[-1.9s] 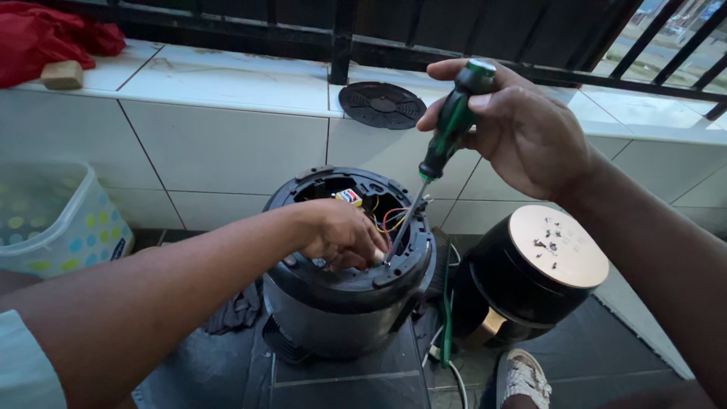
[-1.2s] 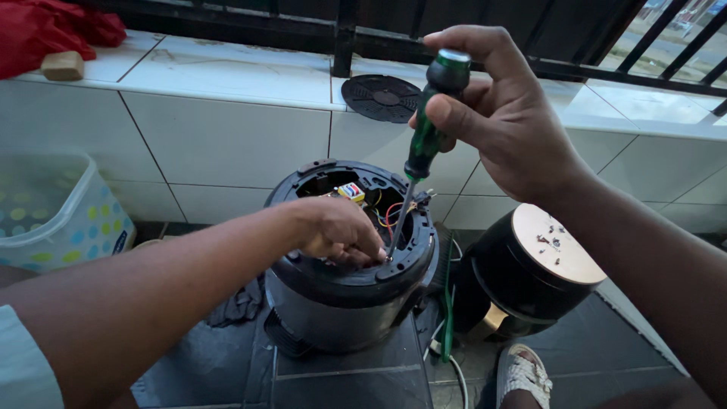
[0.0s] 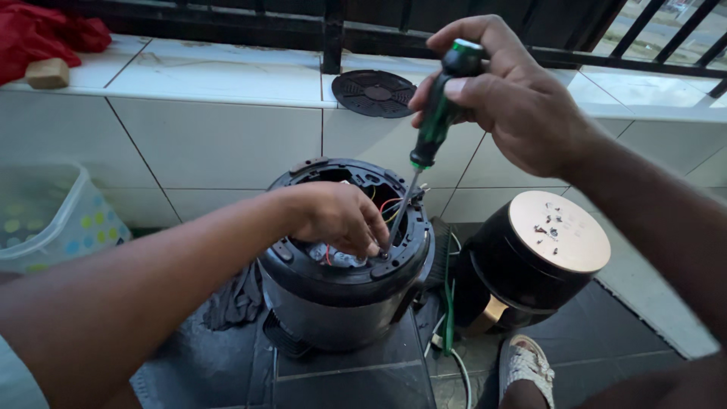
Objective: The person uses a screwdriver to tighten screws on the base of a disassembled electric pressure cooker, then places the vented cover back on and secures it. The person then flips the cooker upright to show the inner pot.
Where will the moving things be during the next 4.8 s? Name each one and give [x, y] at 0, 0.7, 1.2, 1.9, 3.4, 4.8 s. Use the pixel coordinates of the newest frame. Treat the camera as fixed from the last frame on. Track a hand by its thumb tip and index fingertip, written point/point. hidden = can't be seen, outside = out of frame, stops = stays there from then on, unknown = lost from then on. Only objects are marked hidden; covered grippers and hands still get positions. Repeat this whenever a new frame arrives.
green and black screwdriver: [428, 145] [452, 150] [444, 145] [418, 156] [424, 151] [420, 157]
left hand: [374, 251]/[385, 247] [369, 269]/[375, 257] [374, 262]/[378, 251] [375, 260]/[378, 254] [378, 245]/[368, 244] [400, 236]/[406, 221]
right hand: [457, 92]/[435, 44] [490, 114]/[479, 61] [475, 116]/[460, 47] [423, 138]/[416, 55] [411, 115]/[443, 34] [422, 113]/[426, 47]

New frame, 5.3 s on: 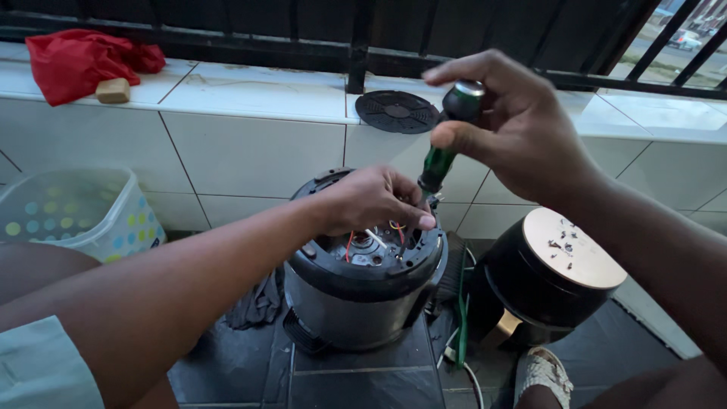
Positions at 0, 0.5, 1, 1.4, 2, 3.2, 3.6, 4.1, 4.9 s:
green and black screwdriver: [436, 170] [432, 167] [428, 163] [436, 163] [436, 162] [434, 163] [443, 162] [456, 161] [440, 160]
left hand: [428, 226]/[421, 226] [431, 207]/[436, 210] [431, 202]/[434, 210] [395, 252]/[376, 260] [394, 263]/[385, 259] [393, 275]/[383, 262] [393, 275]/[390, 263] [382, 262]/[399, 252] [386, 251]/[391, 255]
right hand: [433, 145]/[429, 78] [440, 160]/[427, 65] [428, 144]/[424, 68] [422, 142]/[445, 76] [436, 140]/[427, 61] [440, 139]/[437, 69] [435, 144]/[452, 79] [458, 130]/[474, 75] [447, 136]/[446, 63]

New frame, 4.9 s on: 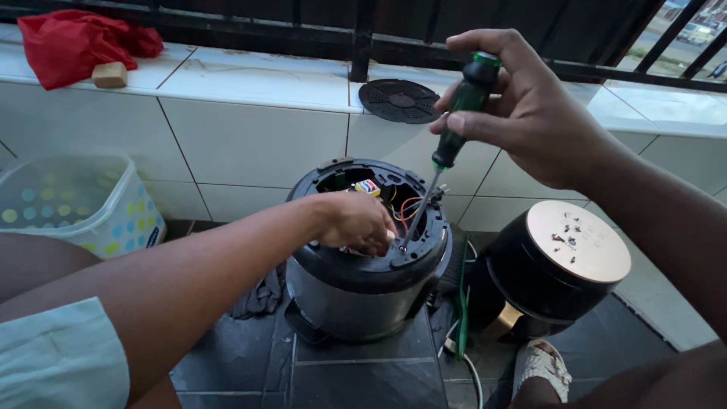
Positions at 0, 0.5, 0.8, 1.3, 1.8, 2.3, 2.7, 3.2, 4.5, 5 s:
green and black screwdriver: [446, 151] [465, 149] [446, 151] [448, 152] [440, 156] [445, 166] [459, 165] [463, 166] [445, 156] [445, 158]
left hand: [388, 242]/[393, 246] [395, 249]/[406, 238] [393, 248]/[400, 246] [397, 270]/[404, 244] [400, 274]/[407, 247] [399, 273]/[406, 245] stops
right hand: [455, 126]/[454, 50] [467, 116]/[494, 68] [457, 135]/[460, 76] [443, 156]/[421, 127] [418, 158]/[416, 132] [446, 136]/[467, 135] [466, 172]/[454, 149] [477, 130]/[487, 120] [441, 157]/[434, 114] [448, 145]/[436, 117]

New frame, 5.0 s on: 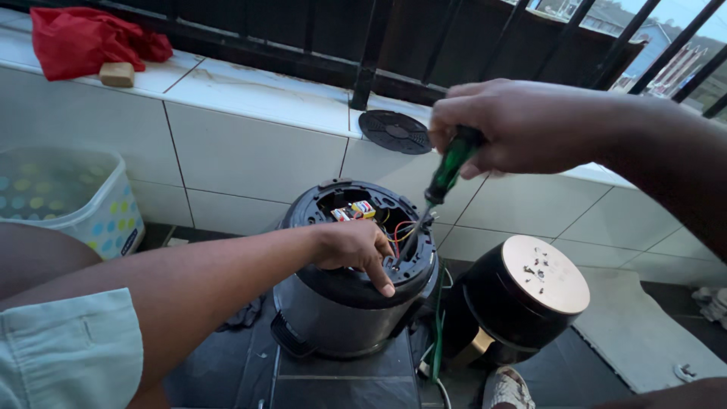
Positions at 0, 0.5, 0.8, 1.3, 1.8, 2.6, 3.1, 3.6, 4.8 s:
green and black screwdriver: [440, 187] [449, 190] [440, 189] [444, 188] [434, 187] [433, 191] [439, 194] [439, 193] [413, 186]
right hand: [444, 176]/[434, 150] [464, 147]/[487, 155] [455, 155]/[485, 152] [456, 179]/[477, 150] [417, 195]/[408, 152] [412, 196]/[401, 148] [441, 191]/[445, 166] [440, 185]/[447, 161] [392, 168]/[397, 118]

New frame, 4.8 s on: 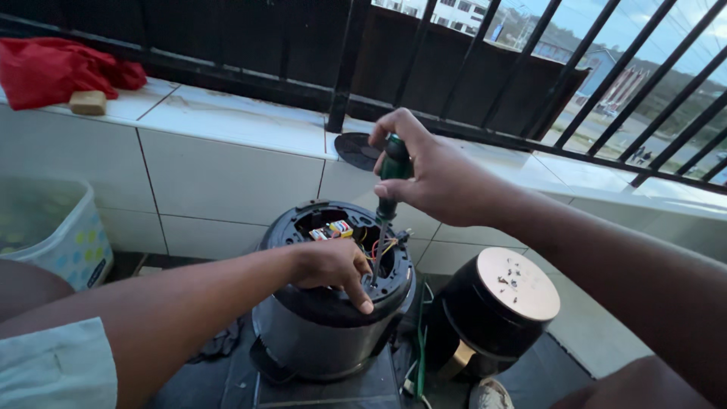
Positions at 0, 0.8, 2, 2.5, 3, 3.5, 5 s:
green and black screwdriver: [387, 204] [391, 201] [396, 179] [396, 198] [428, 225] [487, 259] [510, 269]
left hand: [367, 310]/[368, 276] [364, 310]/[365, 276] [364, 309]/[349, 291] [354, 287]/[362, 290] [357, 268]/[357, 270] [382, 241]/[380, 242] [372, 233]/[372, 233]
right hand: [366, 188]/[369, 140] [378, 186]/[387, 135] [375, 146]/[398, 82] [383, 178]/[409, 116] [402, 188]/[410, 143] [462, 229]/[460, 203] [483, 237]/[480, 219]

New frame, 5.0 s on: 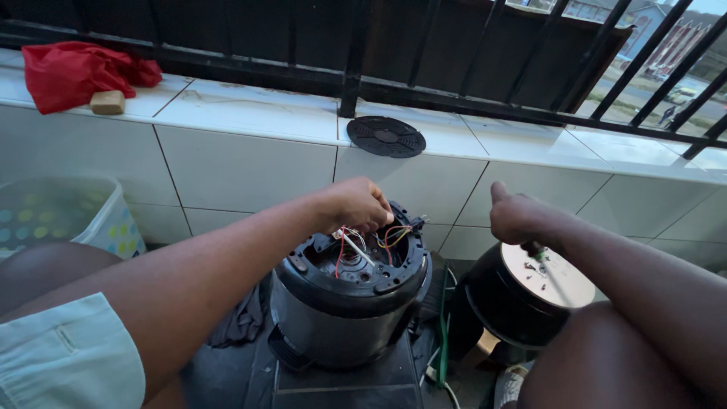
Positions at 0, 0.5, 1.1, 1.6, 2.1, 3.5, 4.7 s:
green and black screwdriver: [537, 254] [532, 260] [526, 231] [476, 145] [475, 143] [471, 139] [490, 166]
small metal screw: hidden hidden hidden hidden [366, 176] [363, 169] [387, 165]
left hand: [389, 220]/[389, 220] [371, 212]/[386, 213] [369, 194]/[380, 197] [340, 184]/[349, 179] [358, 174]/[363, 174] [356, 167]/[362, 172] [358, 175]/[361, 174]
right hand: [507, 221]/[504, 202] [505, 224]/[506, 208] [490, 173]/[504, 139] [505, 106]/[537, 100] [507, 109]/[541, 105] [505, 105]/[541, 102] [521, 156]/[519, 162]

